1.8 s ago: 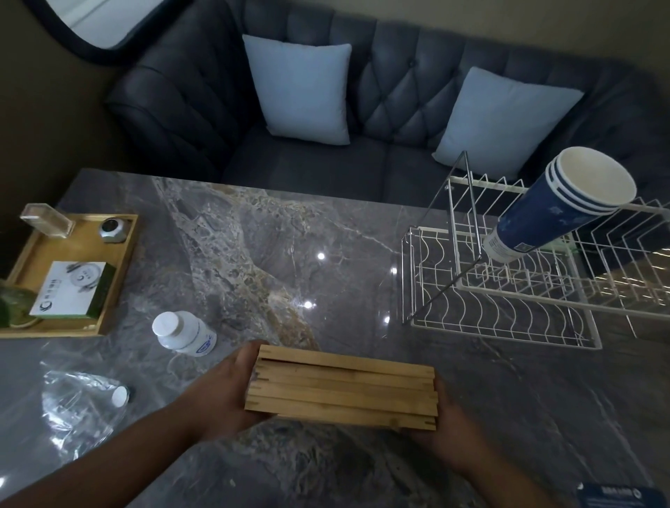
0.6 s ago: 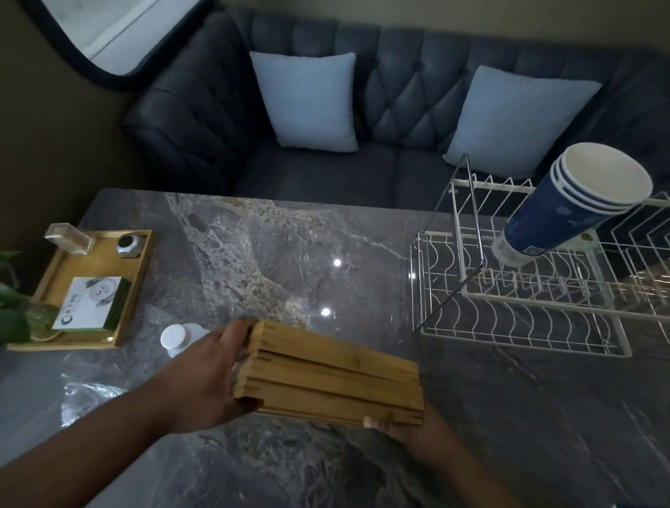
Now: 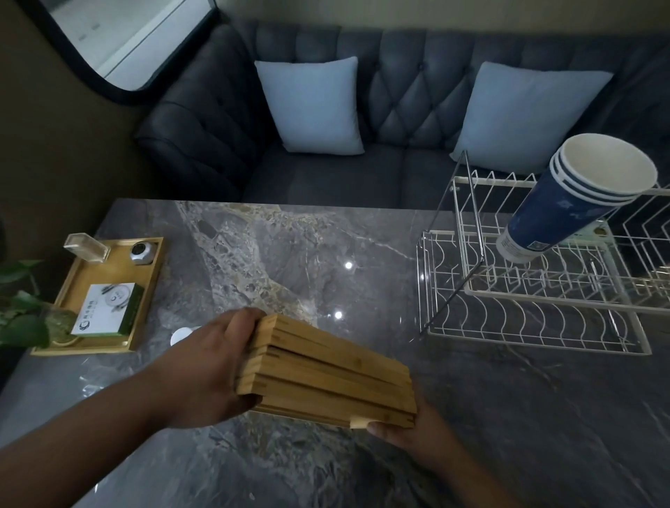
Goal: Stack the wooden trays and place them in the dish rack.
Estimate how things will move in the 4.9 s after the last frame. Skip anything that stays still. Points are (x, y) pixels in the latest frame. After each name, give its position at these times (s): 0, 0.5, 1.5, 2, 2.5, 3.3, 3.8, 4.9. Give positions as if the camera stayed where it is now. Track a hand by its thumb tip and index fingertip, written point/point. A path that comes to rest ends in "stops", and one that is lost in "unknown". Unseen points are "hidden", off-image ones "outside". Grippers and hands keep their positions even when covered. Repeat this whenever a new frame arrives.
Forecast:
stack of wooden trays: (327, 373) (334, 373) (367, 377) (410, 380) (405, 394) (405, 390) (407, 394) (411, 401)
left hand: (264, 404)/(268, 320) (286, 399)/(300, 326) (319, 426)/(322, 314) (372, 417)/(375, 341) (373, 446)/(361, 323) (379, 360)/(376, 351) (388, 395)/(377, 349) (409, 432)/(406, 336)
right hand: (371, 437)/(387, 375) (366, 428)/(381, 350) (388, 428)/(415, 352) (415, 438)/(424, 378) (408, 447)/(445, 347) (408, 443)/(443, 355) (412, 431)/(441, 359) (410, 441)/(432, 364)

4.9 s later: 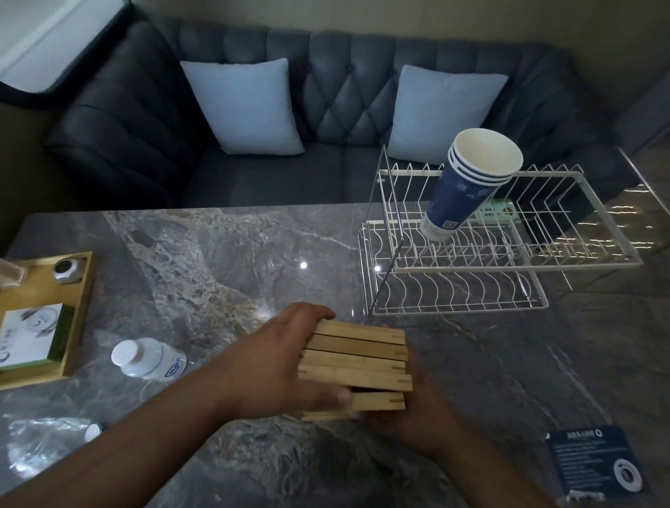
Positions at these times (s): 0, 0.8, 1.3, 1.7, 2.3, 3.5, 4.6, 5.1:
stack of wooden trays: (353, 370) (350, 365) (349, 363) (349, 365) (345, 353) (338, 356) (329, 363) (324, 366)
left hand: (348, 392)/(342, 312) (346, 359)/(346, 319) (334, 351)/(346, 345) (341, 368)/(341, 345) (299, 371)/(281, 353) (279, 375)/(285, 365) (301, 390)/(286, 345) (297, 396)/(290, 358)
right hand: (358, 408)/(371, 337) (355, 393)/(380, 330) (355, 396)/(379, 328) (353, 394)/(376, 328) (347, 387)/(378, 329) (356, 413)/(369, 327) (347, 426)/(361, 333) (347, 442)/(358, 338)

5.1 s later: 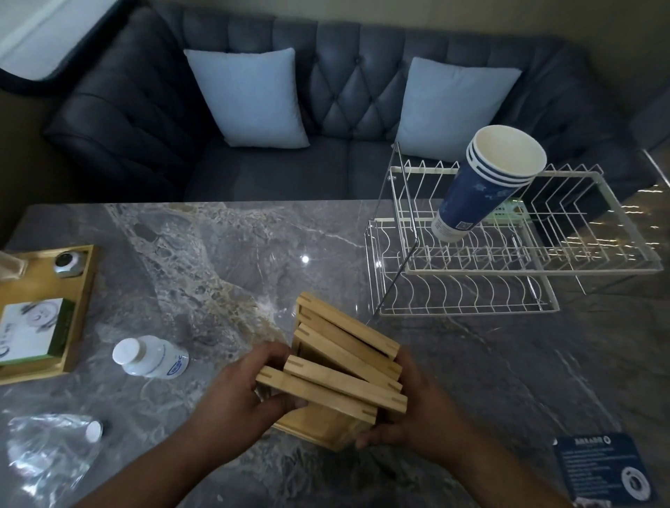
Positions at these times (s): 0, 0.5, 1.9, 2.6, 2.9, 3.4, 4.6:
stack of wooden trays: (333, 372) (326, 372) (321, 371) (314, 370) (313, 370) (309, 341) (297, 341)
left hand: (304, 402)/(298, 362) (302, 403)/(295, 367) (299, 402)/(288, 362) (295, 401)/(279, 363) (292, 401)/(277, 364) (289, 370)/(262, 335) (296, 369)/(273, 327)
right hand: (356, 451)/(368, 343) (361, 447)/(360, 349) (347, 379)/(328, 321) (326, 365)/(314, 316) (321, 357)/(312, 316) (317, 331)/(303, 299) (325, 375)/(308, 298)

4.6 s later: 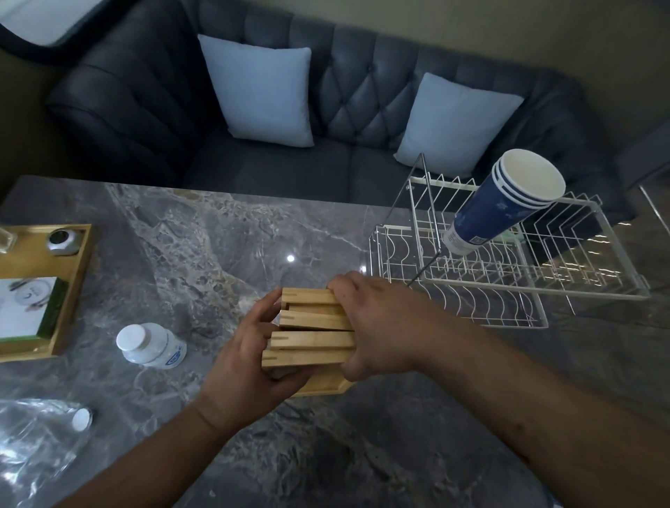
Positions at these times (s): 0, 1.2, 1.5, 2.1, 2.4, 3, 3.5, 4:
stack of wooden trays: (318, 339) (322, 346) (326, 353) (305, 340) (298, 363) (311, 381) (318, 364) (332, 365)
left hand: (315, 366)/(294, 324) (314, 375)/(300, 311) (309, 384)/(294, 323) (291, 364)/(271, 306) (271, 357)/(251, 306) (270, 386)/(263, 355) (282, 376)/(265, 344) (284, 392)/(265, 316)
right hand: (346, 374)/(331, 297) (335, 383)/(325, 292) (349, 392)/(358, 298) (325, 374)/(335, 313) (311, 368)/(315, 308) (305, 382)/(310, 325) (311, 374)/(318, 321) (311, 379)/(303, 332)

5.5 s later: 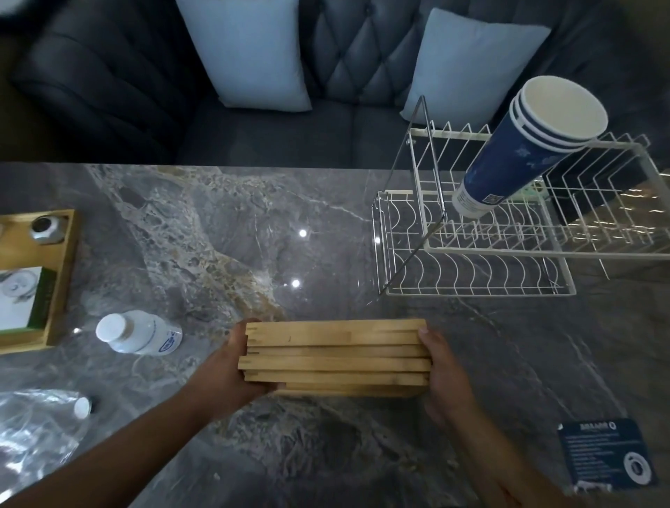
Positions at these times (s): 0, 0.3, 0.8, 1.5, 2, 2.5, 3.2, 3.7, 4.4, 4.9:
stack of wooden trays: (337, 357) (325, 347) (330, 352) (335, 348) (333, 345) (338, 340) (362, 379) (419, 408) (518, 405) (487, 352)
left hand: (280, 388)/(268, 325) (268, 380)/(256, 324) (265, 380)/(258, 314) (273, 357)/(261, 300) (257, 404)/(256, 298) (272, 388)/(264, 311) (292, 377)/(302, 331) (367, 359)/(357, 354) (476, 350)/(448, 334) (499, 362)/(462, 333)
right hand: (417, 328)/(405, 323) (387, 351)/(393, 326) (392, 384)/(403, 324) (400, 380)/(402, 316) (396, 375)/(401, 312) (392, 376)/(405, 310) (436, 403)/(426, 355) (496, 437)/(472, 417) (597, 464)/(580, 440) (548, 413)/(523, 394)

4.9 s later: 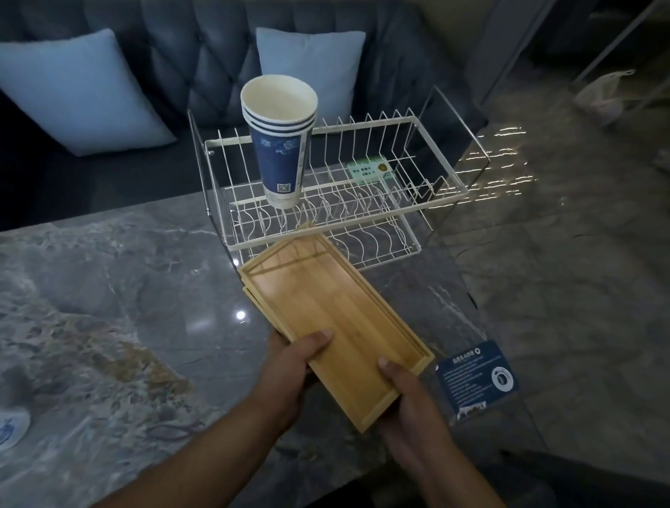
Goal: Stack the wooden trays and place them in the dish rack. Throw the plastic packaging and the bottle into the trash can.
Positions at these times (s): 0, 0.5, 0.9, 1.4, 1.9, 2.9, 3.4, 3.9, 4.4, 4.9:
stack of wooden trays: (335, 326) (338, 336) (335, 313) (312, 268) (294, 243) stops
left hand: (331, 332)/(312, 316) (325, 336)/(313, 315) (320, 308)/(317, 295) (309, 312)/(302, 309) (291, 274)/(288, 280) (291, 273)/(276, 276) (282, 312)/(253, 291) (159, 427)/(156, 397) outside outside
right hand: (376, 362)/(370, 353) (381, 364)/(368, 356) (360, 349)/(351, 329) (336, 299)/(327, 291) (316, 266)/(314, 257) (315, 265)/(318, 256) (327, 291)/(339, 254) (285, 402)/(292, 381) (78, 454)/(87, 395) outside

